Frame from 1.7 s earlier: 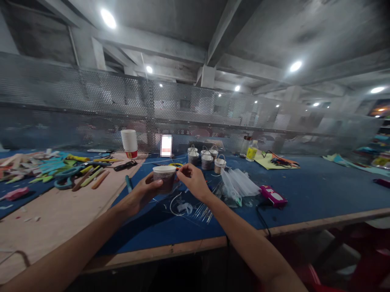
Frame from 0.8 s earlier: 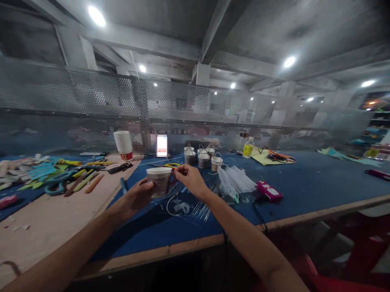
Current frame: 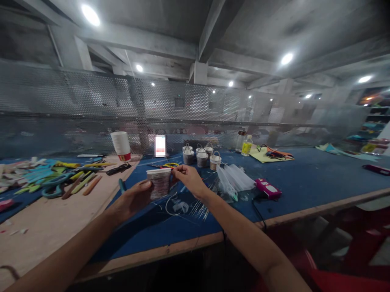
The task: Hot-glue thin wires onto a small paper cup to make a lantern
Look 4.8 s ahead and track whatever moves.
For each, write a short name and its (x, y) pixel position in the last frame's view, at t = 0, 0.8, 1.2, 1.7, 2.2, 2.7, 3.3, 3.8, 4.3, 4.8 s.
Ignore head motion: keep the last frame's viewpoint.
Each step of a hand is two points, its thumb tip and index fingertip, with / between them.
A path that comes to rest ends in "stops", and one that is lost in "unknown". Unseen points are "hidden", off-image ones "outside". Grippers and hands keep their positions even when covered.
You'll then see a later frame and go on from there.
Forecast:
small paper cup: (159, 182) (158, 181) (157, 181) (159, 180) (159, 182) (158, 182) (158, 181) (158, 182) (153, 178) (153, 178)
blue hot glue gun: hidden (204, 185) (204, 185) (204, 185) (204, 185) (204, 185) (204, 185) (204, 185) (204, 185) (192, 178)
thin white wire: (171, 181) (169, 184) (170, 183) (170, 183) (170, 184) (170, 184) (169, 184) (170, 184) (164, 187) (164, 188)
left hand: (154, 180)/(166, 176) (163, 184)/(169, 179) (161, 184)/(169, 175) (161, 183)/(169, 177) (162, 185)/(169, 177) (160, 185)/(169, 177) (162, 182)/(170, 177) (163, 183)/(170, 177) (156, 178)/(162, 173) (157, 179)/(161, 173)
right hand: (170, 171)/(173, 173) (168, 175)/(171, 176) (169, 173)/(172, 175) (169, 173)/(172, 174) (170, 173)/(173, 175) (171, 172)/(173, 175) (170, 171)/(173, 173) (170, 171)/(173, 174) (182, 171)/(184, 170) (197, 180)/(199, 175)

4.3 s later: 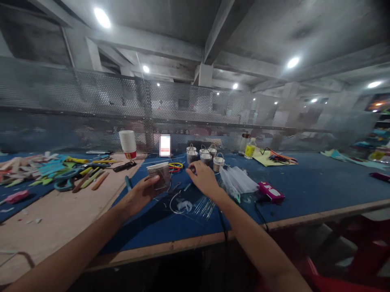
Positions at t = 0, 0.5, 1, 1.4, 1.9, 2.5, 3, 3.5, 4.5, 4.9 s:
blue hot glue gun: (190, 185) (195, 178) (190, 169) (187, 174) (187, 175) (188, 176) (189, 175) stops
right hand: (186, 171)/(188, 170) (200, 181)/(202, 175) (187, 177)/(191, 181) (182, 182)/(181, 179) (183, 184)/(185, 181) (185, 183)/(186, 181) (186, 183)/(189, 182) unknown

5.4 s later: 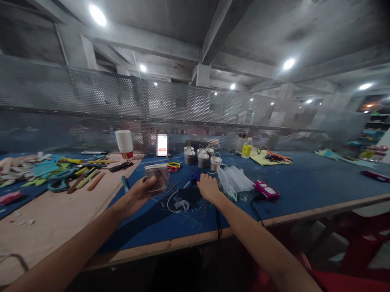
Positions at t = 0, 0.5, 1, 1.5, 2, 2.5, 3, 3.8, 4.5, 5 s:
small paper cup: (157, 178) (158, 178) (160, 179) (160, 180) (161, 181) (162, 181) (163, 182) (167, 180) (164, 180) (163, 181)
blue hot glue gun: (195, 178) (205, 183) stops
thin white wire: (167, 188) (170, 181) (172, 181) (173, 181) (173, 181) (174, 183) (174, 185) (175, 185) (173, 190) (173, 189)
left hand: (159, 176)/(165, 174) (163, 180)/(165, 173) (166, 181)/(166, 173) (167, 181)/(167, 174) (167, 181)/(170, 173) (165, 181)/(171, 176) (162, 182)/(170, 180) (167, 180)/(171, 174) (168, 182)/(173, 176) (164, 180)/(171, 176)
right hand: (199, 182)/(202, 178) (166, 181)/(170, 178) (173, 178)/(173, 176) (176, 173)/(178, 175) stops

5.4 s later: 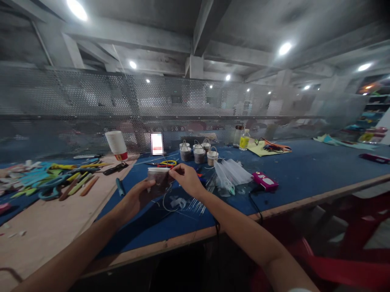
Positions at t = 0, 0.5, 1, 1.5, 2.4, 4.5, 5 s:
small paper cup: (158, 180) (157, 180) (156, 179) (155, 179) (153, 178) hidden (150, 176)
blue hot glue gun: (202, 180) (202, 180) (202, 180) (202, 180) (192, 176) (176, 176) (176, 176)
thin white wire: (168, 187) (167, 187) (167, 186) (170, 188) (167, 194) hidden (165, 193)
right hand: (169, 171)/(171, 173) (169, 173)/(171, 174) (169, 170)/(170, 173) (167, 172)/(171, 174) (190, 175)/(194, 169) (172, 184)/(183, 186) (173, 185)/(183, 186)

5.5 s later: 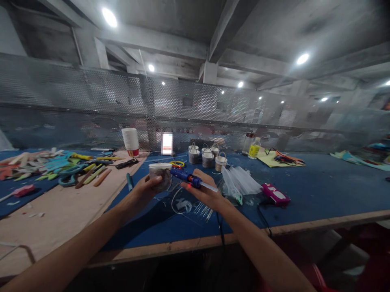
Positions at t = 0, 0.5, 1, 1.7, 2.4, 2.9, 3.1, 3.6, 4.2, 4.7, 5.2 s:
small paper cup: (160, 175) (159, 175) (159, 176) (159, 176) (160, 176) (162, 177) (163, 177) (164, 180) (164, 183) (162, 181) (163, 178)
blue hot glue gun: (186, 177) (187, 175) (190, 174) (199, 178) (211, 186) stops
thin white wire: (173, 193) (173, 193) (173, 192) (172, 196) (173, 186) (175, 183) (176, 183) (177, 184) stops
left hand: (163, 177)/(169, 173) (161, 176)/(170, 170) (157, 175)/(169, 171) (159, 177)/(166, 172) (165, 178)/(168, 170) (166, 179)/(173, 171) (165, 179)/(173, 172) (164, 182)/(173, 177) (161, 182)/(171, 178) (155, 176)/(170, 175) (160, 174)/(170, 172)
right hand: (184, 185)/(194, 188) (185, 183)/(195, 187) (186, 181)/(196, 184) (201, 184)/(206, 178) (173, 176)/(176, 179) (179, 171)/(180, 176) (179, 171)/(180, 176) (180, 171)/(180, 176) (180, 173)/(180, 177) (181, 172)/(180, 176) (173, 172)/(176, 173)

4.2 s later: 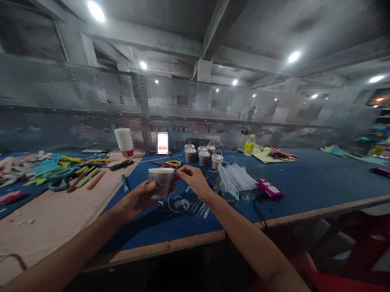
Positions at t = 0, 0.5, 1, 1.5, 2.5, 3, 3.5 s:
left hand: (157, 182)/(168, 178) (151, 176)/(166, 175) (156, 174)/(167, 172) (161, 177)/(169, 172) (157, 179)/(166, 175) (156, 176)/(167, 175) (163, 176)/(173, 175)

